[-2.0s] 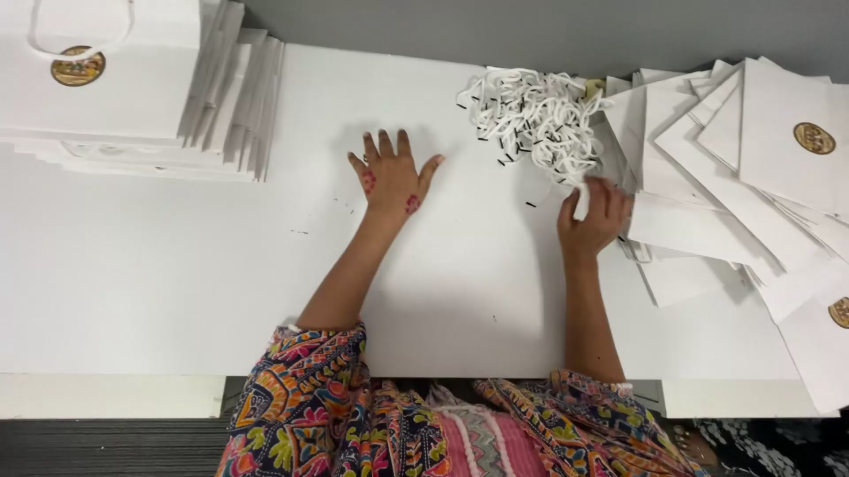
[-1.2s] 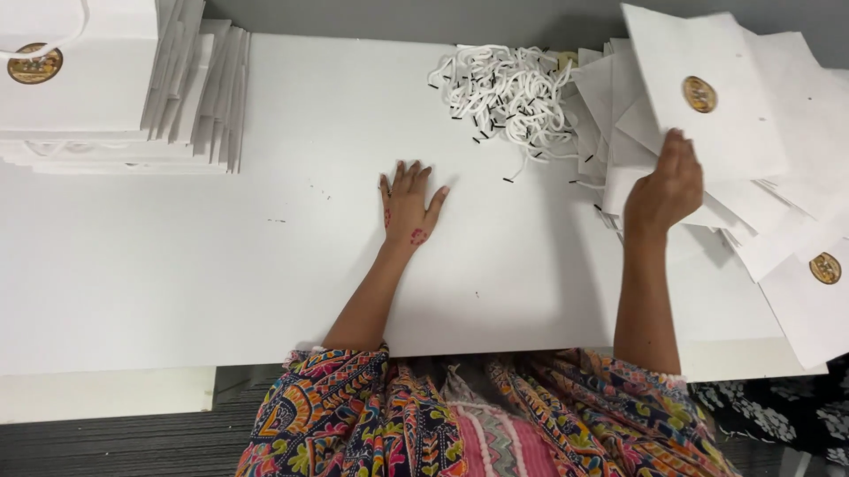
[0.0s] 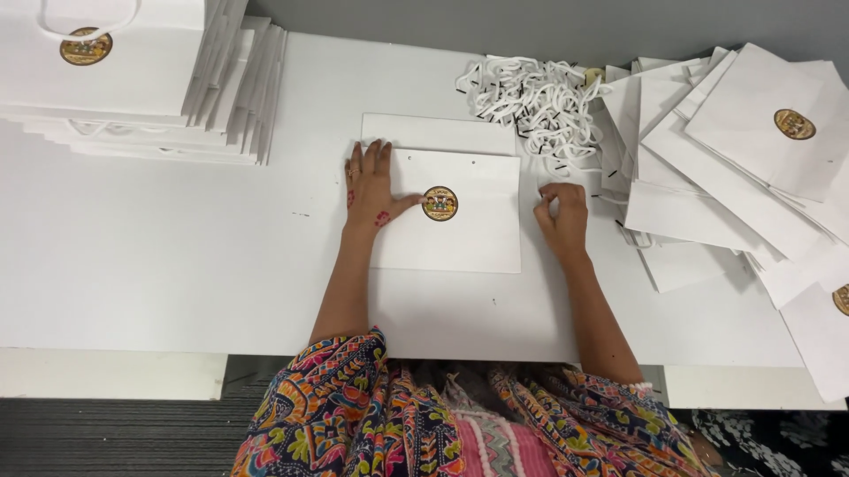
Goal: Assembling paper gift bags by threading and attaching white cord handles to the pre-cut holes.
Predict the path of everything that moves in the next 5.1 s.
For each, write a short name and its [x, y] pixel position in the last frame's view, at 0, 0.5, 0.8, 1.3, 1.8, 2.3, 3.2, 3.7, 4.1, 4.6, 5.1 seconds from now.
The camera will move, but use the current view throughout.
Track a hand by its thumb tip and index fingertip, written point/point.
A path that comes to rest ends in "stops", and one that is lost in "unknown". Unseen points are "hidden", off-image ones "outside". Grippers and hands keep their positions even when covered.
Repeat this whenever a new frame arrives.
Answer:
white paper gift bag with round logo: [442, 197] [457, 207] [459, 209] [459, 203] [459, 203] [457, 207] [458, 207] [459, 205] [461, 208] stops
white cord handle with black tips: [552, 175] [488, 209] [471, 224] [451, 221] [460, 247] [465, 249] [548, 175] [469, 271] [469, 250] [477, 250] [477, 251]
left hand: [424, 202]/[383, 144] [434, 198]/[409, 161] [433, 195]/[423, 158] [445, 211]/[462, 203] [445, 204]/[434, 243] [440, 192]/[415, 155] [437, 190]/[421, 159] [436, 189]/[424, 162] [424, 185]/[425, 168] [414, 192]/[427, 169] [411, 193]/[426, 169]
right hand: [542, 203]/[544, 199] [470, 266]/[461, 259] [433, 274]/[429, 274] [472, 228]/[465, 230] [479, 205]/[473, 201] [483, 204]/[475, 198] [585, 138]/[577, 135] [446, 251]/[431, 246] [433, 193]/[437, 193] [434, 187]/[437, 184] [435, 183]/[438, 182]

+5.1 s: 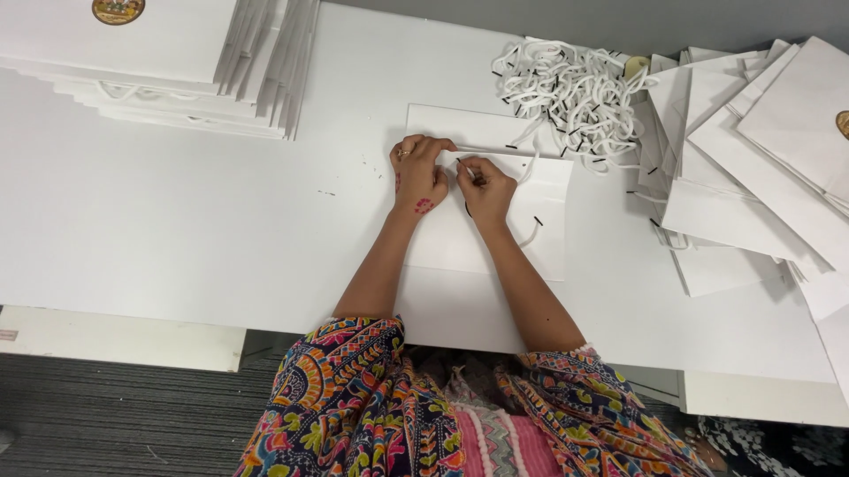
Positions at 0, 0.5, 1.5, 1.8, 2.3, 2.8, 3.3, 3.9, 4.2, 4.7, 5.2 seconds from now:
white cord handle with black tips: [497, 238] [500, 238] [496, 215] [497, 215] [507, 214] [507, 213] [506, 174] [438, 248] [443, 241] [441, 243] [510, 177]
left hand: [434, 174]/[452, 150] [437, 174]/[453, 156] [449, 155]/[451, 152] [463, 165]/[456, 164] [455, 158]/[451, 151] [466, 170]/[479, 150] [473, 167]/[458, 192] [473, 254]/[488, 213] [454, 194]/[480, 195] [453, 200]/[477, 190] [478, 200]/[446, 202]
right hand: [460, 166]/[463, 164] [456, 165]/[463, 165] [450, 166]/[469, 171] [455, 167]/[469, 172] [470, 159]/[480, 160] [478, 158]/[484, 159] [579, 138]/[562, 166] [567, 136]/[556, 147] [500, 189]/[502, 186] [452, 241]/[451, 234] [601, 142]/[596, 137]

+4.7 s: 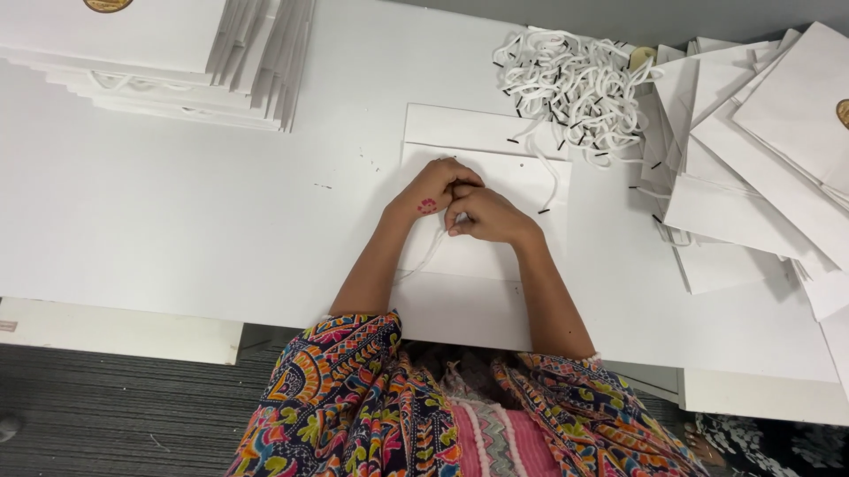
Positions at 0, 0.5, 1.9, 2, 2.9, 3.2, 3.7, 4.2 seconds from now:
white cord handle with black tips: [440, 238] [511, 171] [492, 203] [492, 202] [486, 225] [491, 218] [491, 222] [493, 225]
left hand: [453, 194]/[477, 185] [478, 195]/[445, 197] [465, 241]/[459, 217] [463, 241]/[457, 216] [476, 200]/[469, 190] [508, 181]/[496, 149] [509, 182]/[506, 154] [508, 179]/[504, 157]
right hand: [451, 236]/[451, 229] [604, 137]/[599, 132] [544, 164]/[543, 158] [541, 159]/[543, 151] [520, 162]/[528, 149] [526, 162]/[542, 152] [543, 163]/[553, 162] [525, 167]/[539, 170]

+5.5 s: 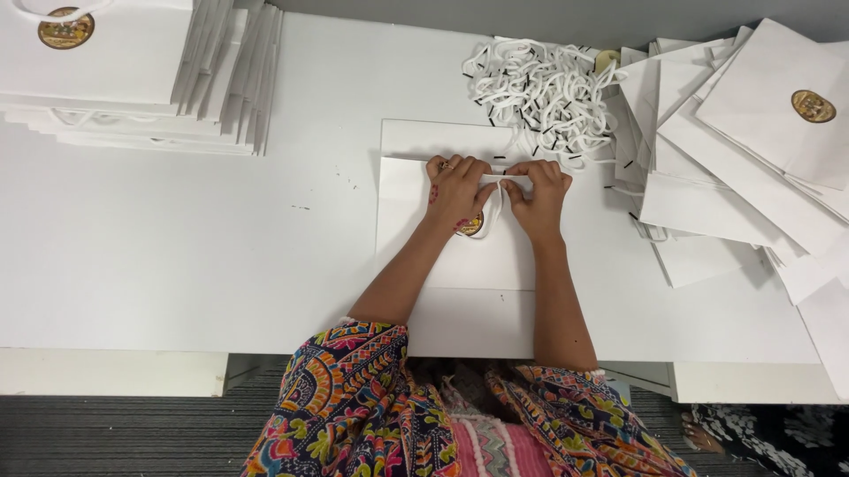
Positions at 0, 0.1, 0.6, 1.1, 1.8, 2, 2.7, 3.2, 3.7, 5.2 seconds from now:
white cord handle with black tips: [482, 236] [481, 235] [480, 236] [490, 225] [493, 271] [492, 255] [486, 231] stops
white cord handle with black tips: hidden hidden hidden hidden hidden hidden [550, 171] [553, 178] [582, 155] [513, 155]
left hand: [495, 185]/[487, 173] [496, 185]/[487, 174] [493, 184]/[486, 172] [512, 234]/[495, 168] [501, 286]/[488, 265] [497, 248]/[496, 246] [474, 189]/[452, 159] [466, 191]/[457, 151] [454, 177]/[459, 171] [440, 189]/[435, 174]
right hand: [502, 183]/[510, 176] [502, 184]/[509, 160] [500, 183]/[506, 166] [528, 175]/[523, 149] [518, 177]/[523, 153] [526, 170]/[530, 157] [550, 221]/[536, 202] [538, 217]/[542, 208] [588, 153]/[601, 154] [480, 141]/[475, 132]

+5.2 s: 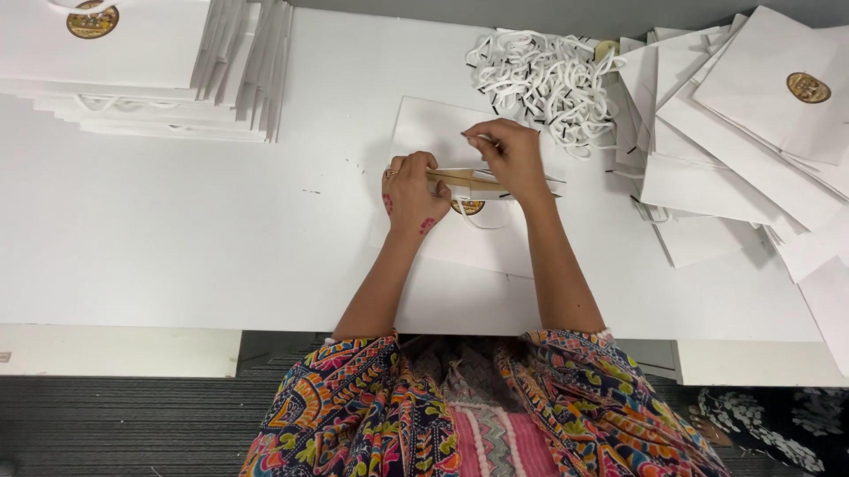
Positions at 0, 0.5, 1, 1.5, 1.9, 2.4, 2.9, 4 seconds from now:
white cord handle with black tips: [511, 148] [481, 171] [458, 179] stops
left hand: [438, 185]/[433, 169] [420, 181]/[427, 169] [423, 182]/[431, 172] [423, 177]/[430, 171] [427, 176]/[428, 172] [427, 176]/[429, 171] [425, 177]/[432, 170] [433, 181]/[430, 177]
right hand: [477, 135]/[472, 126] [455, 170]/[445, 168] [450, 174]/[442, 174] [449, 177]/[440, 170] [449, 179]/[440, 175] [440, 187]/[444, 176] [447, 178]/[442, 176] [445, 178]/[441, 173]

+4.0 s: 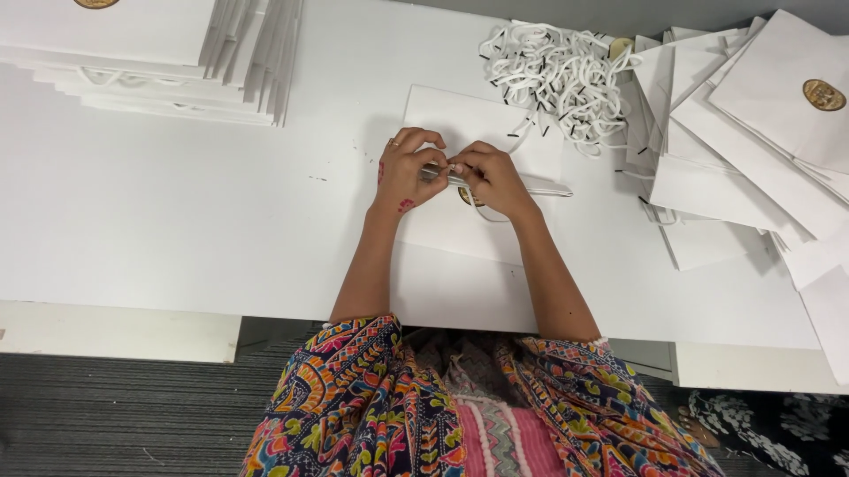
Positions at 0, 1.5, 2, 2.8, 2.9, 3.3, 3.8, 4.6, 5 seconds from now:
white cord handle with black tips: [460, 172] [384, 123] [378, 165] [386, 158] [387, 157] [423, 158] [460, 156] [448, 151] [448, 152]
left hand: [442, 171]/[439, 167] [448, 166]/[442, 120] [409, 144]/[380, 164] [345, 145]/[346, 139] [345, 133]/[348, 124] [473, 150]/[474, 148] [485, 162]/[490, 153] [512, 199]/[498, 189] [513, 193]/[495, 190]
right hand: [454, 169]/[450, 164] [539, 136]/[533, 138] [522, 138]/[514, 137] [459, 178]/[458, 170] [459, 177]/[459, 169] [497, 147]/[493, 127] [532, 144]/[526, 142] [525, 167]/[527, 165] [524, 181]/[523, 178]

